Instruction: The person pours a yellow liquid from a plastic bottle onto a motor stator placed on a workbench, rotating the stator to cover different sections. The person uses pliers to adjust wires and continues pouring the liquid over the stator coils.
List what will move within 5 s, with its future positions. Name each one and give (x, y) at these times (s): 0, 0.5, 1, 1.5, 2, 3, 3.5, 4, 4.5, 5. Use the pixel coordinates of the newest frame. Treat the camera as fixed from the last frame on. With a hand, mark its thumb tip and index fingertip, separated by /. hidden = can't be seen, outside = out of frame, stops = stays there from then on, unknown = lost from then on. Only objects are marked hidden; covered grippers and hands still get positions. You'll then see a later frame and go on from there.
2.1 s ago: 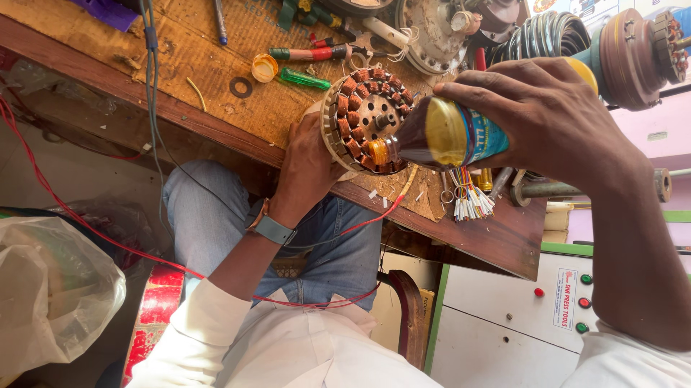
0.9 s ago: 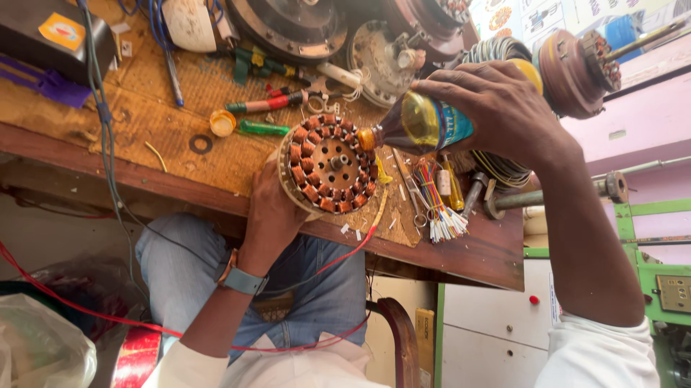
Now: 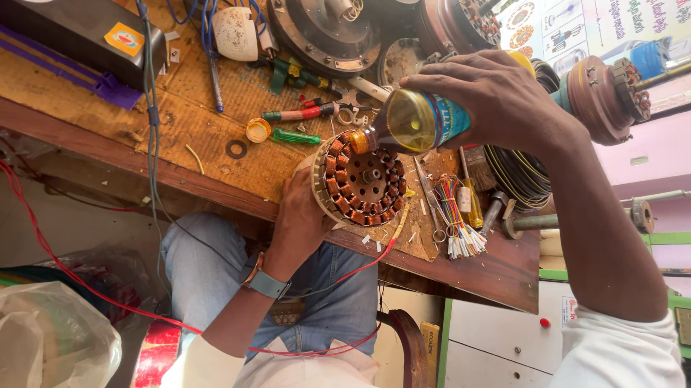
plastic bottle of yellow liquid with blue label: (445, 114) (435, 115) (447, 104) (472, 121) (486, 150) (486, 187) (468, 187) (474, 195) (492, 175) (483, 157)
right hand: (446, 152)/(406, 78) (438, 155)/(393, 81) (446, 146)/(410, 70) (461, 160)/(439, 88) (478, 191)/(454, 115) (494, 229)/(444, 153) (484, 226)/(429, 152) (486, 239)/(431, 163) (486, 211)/(461, 141) (473, 187)/(456, 123)

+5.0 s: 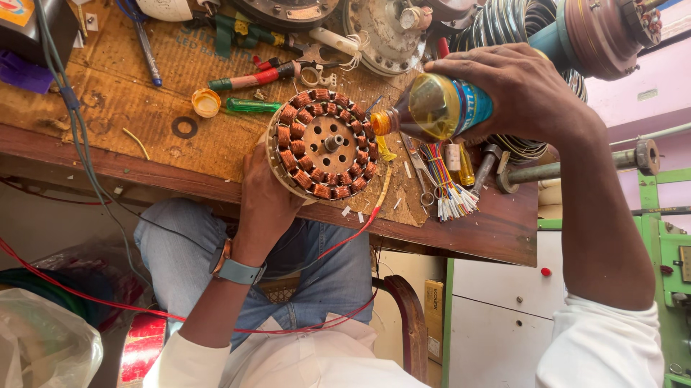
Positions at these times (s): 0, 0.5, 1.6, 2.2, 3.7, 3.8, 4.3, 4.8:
plastic bottle of yellow liquid with blue label: (466, 105) (454, 79) (417, 48) (393, 50) (509, 154) (498, 163) (452, 163) (452, 161)
motor stator with copper coils and shaft: (325, 144) (327, 147) (337, 148) (340, 147) (334, 133) (335, 132) (339, 136) (345, 135)
left hand: (318, 187)/(306, 156) (320, 188)/(307, 154) (323, 188)/(309, 146) (322, 186)/(310, 143) (326, 179)/(310, 137) (326, 175)/(315, 138) (333, 178)/(307, 140) (340, 175)/(309, 137)
right hand: (458, 140)/(432, 67) (450, 117)/(420, 43) (421, 84)/(373, 8) (411, 92)/(334, 14) (506, 209)/(485, 104) (497, 219)/(471, 113) (460, 215)/(416, 110) (466, 215)/(421, 113)

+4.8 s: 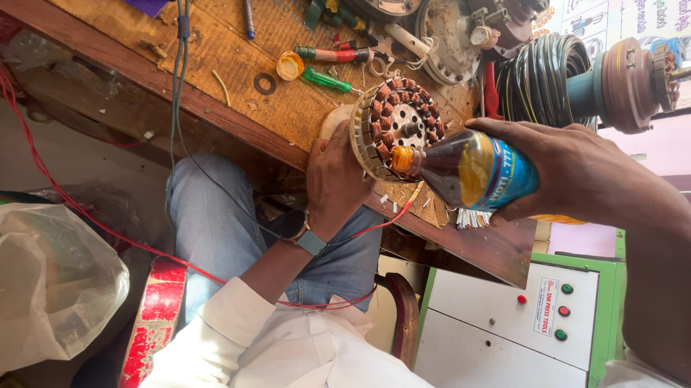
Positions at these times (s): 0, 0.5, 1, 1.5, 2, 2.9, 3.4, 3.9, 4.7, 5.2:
plastic bottle of yellow liquid with blue label: (499, 172) (514, 185) (521, 174) (520, 142) (519, 164) (498, 181) (505, 194) (512, 198) (514, 169) (509, 142)
motor stator with copper coils and shaft: (399, 129) (397, 131) (389, 133) (387, 133) (390, 133) (397, 130) (398, 131) (390, 131) (379, 134) (374, 135)
white plastic spool: (341, 129) (339, 130) (333, 132) (332, 130) (332, 132) (339, 131) (338, 130) (332, 130) (323, 133) (319, 132)
left hand: (382, 166)/(367, 123) (379, 166)/(368, 129) (375, 167)/(363, 135) (374, 167)/(364, 137) (375, 168)/(364, 138) (378, 169)/(366, 127) (379, 171)/(367, 128) (375, 167)/(362, 133) (368, 169)/(355, 144) (368, 172)/(351, 150)
right hand: (501, 223)/(478, 124) (512, 239)/(492, 133) (516, 220)/(506, 127) (506, 186)/(504, 95) (507, 208)/(519, 117) (488, 230)/(481, 132) (493, 241)/(492, 149) (494, 237)/(505, 157) (491, 198)/(513, 132) (486, 178)/(506, 104)

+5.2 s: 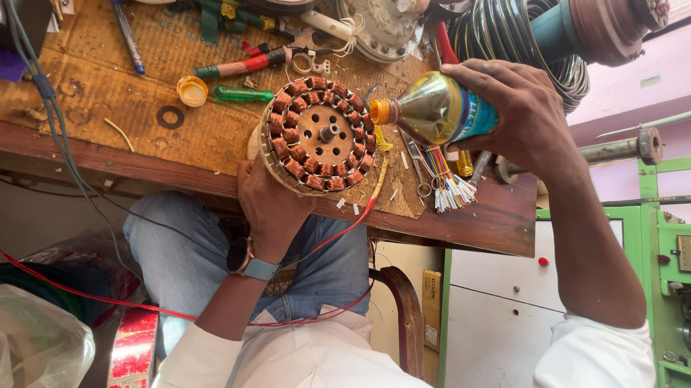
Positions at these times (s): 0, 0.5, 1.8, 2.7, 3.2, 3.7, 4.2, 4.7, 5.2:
plastic bottle of yellow liquid with blue label: (462, 111) (439, 75) (462, 146) (440, 159) (472, 167) (466, 136) (461, 124) (442, 94) (425, 61)
motor stator with copper coils and shaft: (318, 135) (320, 134) (327, 128) (333, 125) (329, 126) (317, 130) (314, 133) (314, 134) (320, 131)
white plastic spool: (258, 145) (260, 145) (266, 140) (275, 136) (268, 139) (257, 142) (254, 146) (254, 144) (262, 143)
left hand: (322, 175)/(297, 157) (322, 173)/(298, 150) (323, 167)/(300, 143) (327, 166)/(300, 133) (327, 167)/(299, 137) (317, 173)/(293, 151) (316, 174)/(293, 161) (314, 174)/(294, 157) (315, 171)/(299, 153)
right hand: (449, 155)/(447, 70) (438, 118)/(414, 27) (463, 185)/(428, 102) (446, 204)/(396, 116) (465, 211)/(446, 125) (458, 177)/(453, 95) (451, 163)/(441, 81) (439, 138)/(419, 48) (433, 108)/(395, 8)

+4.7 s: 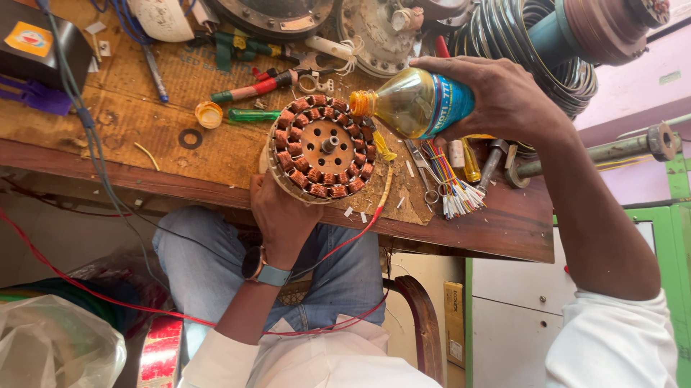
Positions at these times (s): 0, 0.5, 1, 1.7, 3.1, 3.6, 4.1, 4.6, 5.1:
plastic bottle of yellow liquid with blue label: (441, 103) (425, 74) (415, 76) (424, 70) hidden hidden hidden (583, 237) (583, 237)
motor stator with copper coils and shaft: (323, 148) (328, 145) (332, 143) (333, 141) (318, 146) (309, 145) (353, 108) (418, 209) (376, 155)
white plastic spool: (268, 161) (272, 159) (274, 158) (276, 158) (319, 175) stops
left hand: (324, 186)/(304, 171) (324, 182)/(308, 167) (328, 181)/(311, 165) (330, 181)/(308, 156) (318, 141)/(307, 113) (307, 144)/(291, 132) (362, 78)/(318, 71) (401, 205)/(377, 215) (258, 190)/(250, 187)
right hand: (442, 146)/(416, 62) (433, 117)/(390, 28) (419, 119)/(373, 30) (428, 120)/(386, 30) unknown

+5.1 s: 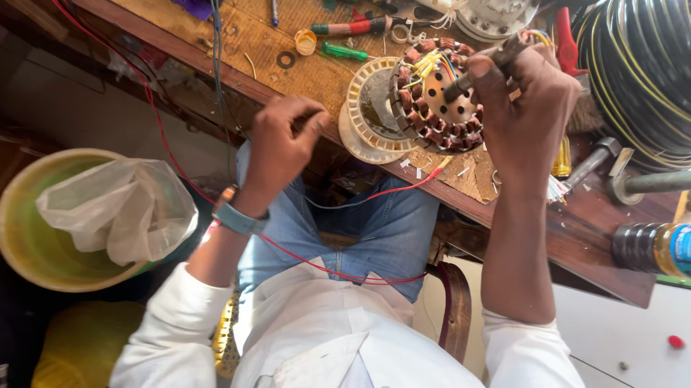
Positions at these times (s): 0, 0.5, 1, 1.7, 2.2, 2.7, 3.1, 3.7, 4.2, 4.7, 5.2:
motor stator with copper coils and shaft: (443, 95) (468, 98) (487, 129) (481, 133) (467, 141) (446, 159) (455, 140) (415, 91) (419, 99) (399, 100) (400, 99)
white plastic spool: (378, 112) (378, 112) (390, 109) (385, 110) (385, 110) (385, 110) (385, 110) (367, 116) (370, 125) (380, 128) (381, 133)
left hand: (326, 115)/(321, 112) (326, 130)/(316, 116) (386, 129)/(332, 56) (414, 152)/(373, 54) (419, 165)/(362, 50) (399, 170)/(361, 53) (288, 113)/(229, 67) (339, 148)/(327, 121) (373, 146)/(356, 98) (395, 146)/(390, 116) (395, 141)/(389, 108)
right hand: (475, 55)/(482, 65) (519, 67)/(506, 75) (535, 102)/(522, 111) (518, 124)/(514, 128) (480, 148)/(491, 136) (472, 167)/(477, 144) (490, 120)/(486, 113) (465, 50)/(458, 54) (507, 114)/(497, 109) (468, 132)/(483, 100) (417, 83)/(417, 60)

